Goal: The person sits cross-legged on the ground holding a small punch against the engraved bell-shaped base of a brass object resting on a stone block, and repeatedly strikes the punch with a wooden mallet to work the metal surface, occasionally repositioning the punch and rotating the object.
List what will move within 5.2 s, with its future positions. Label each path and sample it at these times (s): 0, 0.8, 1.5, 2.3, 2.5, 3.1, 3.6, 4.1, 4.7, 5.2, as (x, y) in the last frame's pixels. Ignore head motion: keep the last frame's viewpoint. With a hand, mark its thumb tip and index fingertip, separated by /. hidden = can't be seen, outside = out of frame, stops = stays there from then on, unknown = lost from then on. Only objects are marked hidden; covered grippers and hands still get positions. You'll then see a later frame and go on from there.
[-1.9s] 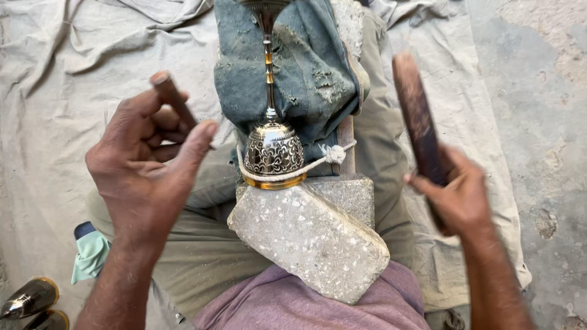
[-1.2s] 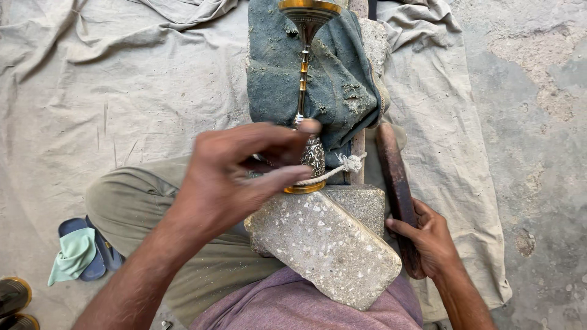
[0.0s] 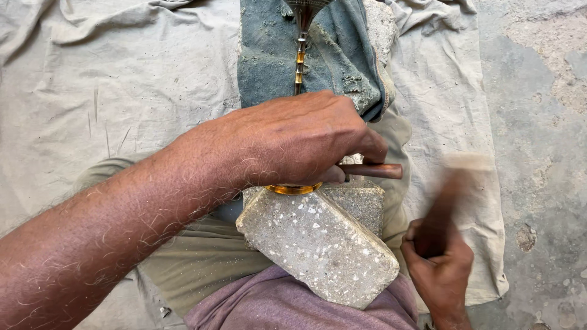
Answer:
small metal punch with brown handle: (369, 171) (372, 162) (372, 154) (370, 151) (371, 150) (366, 150) (367, 154) (360, 124) (363, 133) (358, 123)
dark wooden mallet stick: (446, 211) (458, 201) (494, 199) (484, 184) (512, 200) (473, 172) (425, 171) (490, 144) (496, 173) (499, 182)
left hand: (337, 181)/(380, 161) (355, 185)/(397, 153) (359, 175)/(372, 149) (355, 177)/(377, 143) (348, 166)/(379, 133) (349, 172)/(383, 130) (345, 167)/(386, 146) (345, 151)/(354, 120) (352, 150)/(354, 124) (348, 156)/(355, 118)
right hand: (401, 236)/(415, 227) (410, 224)/(426, 215) (410, 215)/(431, 204) (419, 213)/(438, 200) (429, 211)/(449, 199) (427, 206)/(445, 194) (423, 208)/(433, 196) (429, 193)/(444, 175) (434, 177)/(452, 160) (441, 188)/(460, 176)

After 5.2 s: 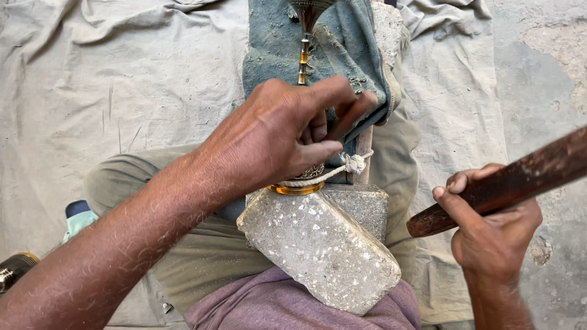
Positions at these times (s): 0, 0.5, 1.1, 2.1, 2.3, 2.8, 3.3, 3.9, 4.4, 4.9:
small metal punch with brown handle: (349, 117) (361, 130) (361, 127) (360, 132) (361, 132) (365, 138) (359, 130) (367, 139) (367, 160) (374, 169)
dark wooden mallet stick: (504, 185) (440, 135) (521, 146) (442, 142) (443, 149) (447, 146) (526, 154) (445, 162) (472, 183) (471, 213)
left hand: (338, 152)/(346, 112) (342, 163)/(373, 113) (345, 158)/(370, 111) (348, 149)/(364, 119) (344, 153)/(359, 124) (346, 154)/(375, 123) (340, 156)/(356, 118) (344, 166)/(369, 124) (361, 177)/(382, 149) (358, 177)/(360, 167)
right hand: (442, 191)/(462, 179) (446, 187)/(454, 165) (444, 180)/(457, 162) (440, 188)/(451, 172) (442, 186)/(454, 180) (446, 189)/(451, 177) (449, 183)/(472, 162) (442, 204)/(456, 193) (414, 224)/(430, 206) (407, 242)/(425, 231)

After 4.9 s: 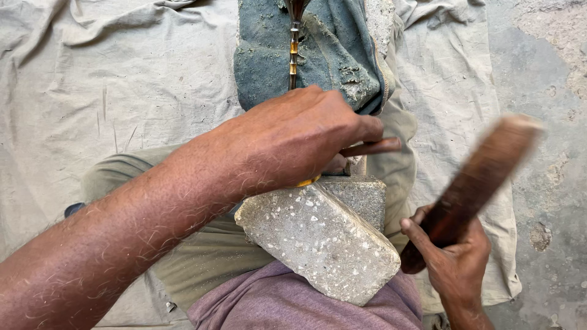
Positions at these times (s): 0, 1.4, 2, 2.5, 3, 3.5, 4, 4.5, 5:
small metal punch with brown handle: (369, 148) (359, 140) (356, 158) (364, 149) (220, 170) (257, 146) (267, 153) (263, 153) (265, 161)
dark wooden mallet stick: (470, 192) (484, 183) (502, 219) (445, 185) (396, 137) stops
engraved brass goblet: (293, 83) (293, 83) (293, 83) (293, 83) (293, 83) (300, 78) (297, 89) (291, 93) (293, 99)
left hand: (352, 156)/(355, 146) (371, 148)/(344, 135) (333, 173)/(363, 146) (390, 163)/(462, 138) (253, 180)/(245, 138) (298, 174)/(270, 104) (307, 178)/(263, 124) (312, 176)/(262, 123) (310, 181)/(260, 123)
right hand: (407, 225)/(424, 213) (419, 225)/(439, 208) (422, 210)/(443, 206) (403, 223)/(418, 207) (405, 206)/(414, 187) (313, 178)/(332, 119) (334, 181)/(333, 129) (351, 168)/(342, 156) (405, 181)/(407, 159)

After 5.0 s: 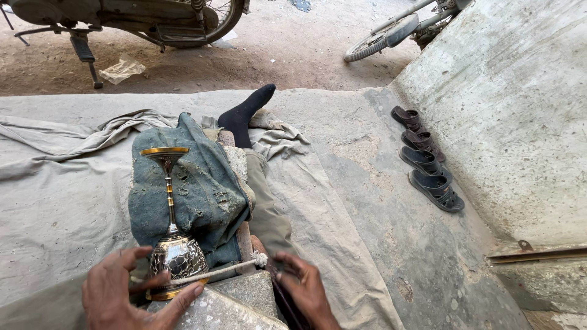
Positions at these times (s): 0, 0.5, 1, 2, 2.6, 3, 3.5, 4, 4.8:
small metal punch with brown handle: (150, 283) (144, 313) (136, 288) (120, 236) (162, 230) (176, 225) (188, 222) (193, 222) (185, 218)
dark wooden mallet stick: (275, 282) (279, 274) (271, 264) (262, 265) (302, 264) (291, 230) (276, 182) (247, 194) (265, 172)
engraved brass goblet: (172, 227) (156, 212) stops
left hand: (194, 291)/(144, 251) (186, 286)/(171, 279) (61, 291)/(63, 278) (130, 257)/(127, 232) (166, 257)/(164, 232) (182, 248)/(179, 209) (191, 240)/(192, 213) (188, 245)/(189, 216) (187, 242)/(183, 209)
right hand: (279, 275)/(277, 257) (278, 304)/(290, 273) (271, 292)/(279, 267) (259, 290)/(268, 263) (293, 273)/(297, 251) (278, 283)/(280, 257) (279, 229)/(276, 212) (271, 222)/(269, 203) (265, 213)/(263, 195)

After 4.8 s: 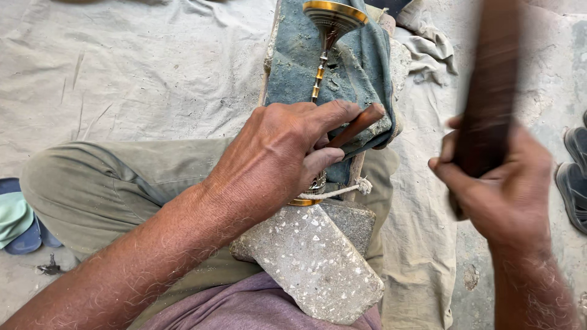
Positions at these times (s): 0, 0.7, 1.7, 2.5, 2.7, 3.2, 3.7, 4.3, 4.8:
small metal punch with brown handle: (354, 127) (349, 124) (340, 121) (336, 121) (332, 120) (334, 134) (344, 139) (346, 143) (316, 137)
dark wooden mallet stick: (486, 101) (507, 122) (444, 113) (527, 142) (546, 113) (469, 155) (497, 152) (521, 198) (514, 168)
left hand: (341, 161)/(358, 113) (338, 158)/(352, 108) (332, 155)/(341, 99) (328, 157)/(337, 101) (327, 156)/(332, 102) (331, 167)/(341, 117) (331, 170)/(357, 118) (327, 175)/(341, 137) (314, 171)/(318, 123)
right hand: (440, 160)/(454, 134) (448, 147)/(473, 114) (468, 163)/(478, 138) (462, 153)/(481, 126) (466, 148)/(492, 131) (422, 195)/(443, 163) (466, 187)/(483, 175) (458, 191)/(486, 172) (466, 198)/(493, 164)

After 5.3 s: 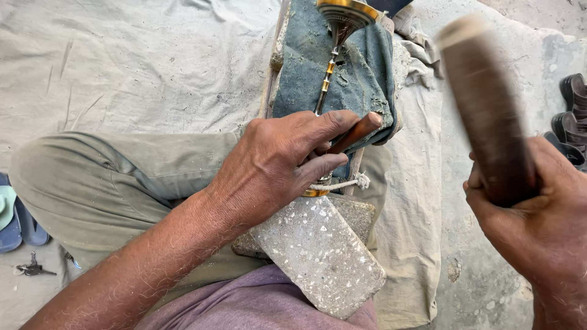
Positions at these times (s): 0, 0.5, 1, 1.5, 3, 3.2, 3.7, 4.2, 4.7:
small metal punch with brown handle: (353, 135) (356, 135) (357, 141) (357, 144) (355, 155) (354, 154) (354, 154) (356, 158) (358, 160)
dark wooden mallet stick: (489, 115) (502, 120) (456, 156) (502, 152) (519, 216) (518, 218) (520, 229) (519, 236) (521, 247)
left hand: (342, 166)/(352, 114) (342, 166)/(356, 118) (340, 175)/(373, 118) (336, 177)/(365, 132) (331, 178)/(361, 143) (332, 176)/(369, 140) (331, 176)/(379, 143) stops
right hand: (472, 189)/(487, 161) (468, 182)/(484, 153) (463, 201)/(472, 179) (456, 203)/(476, 183) (450, 210)/(464, 200) (446, 209)/(461, 205) (451, 211)/(464, 209) (448, 214)/(466, 203) (455, 209)/(480, 210)

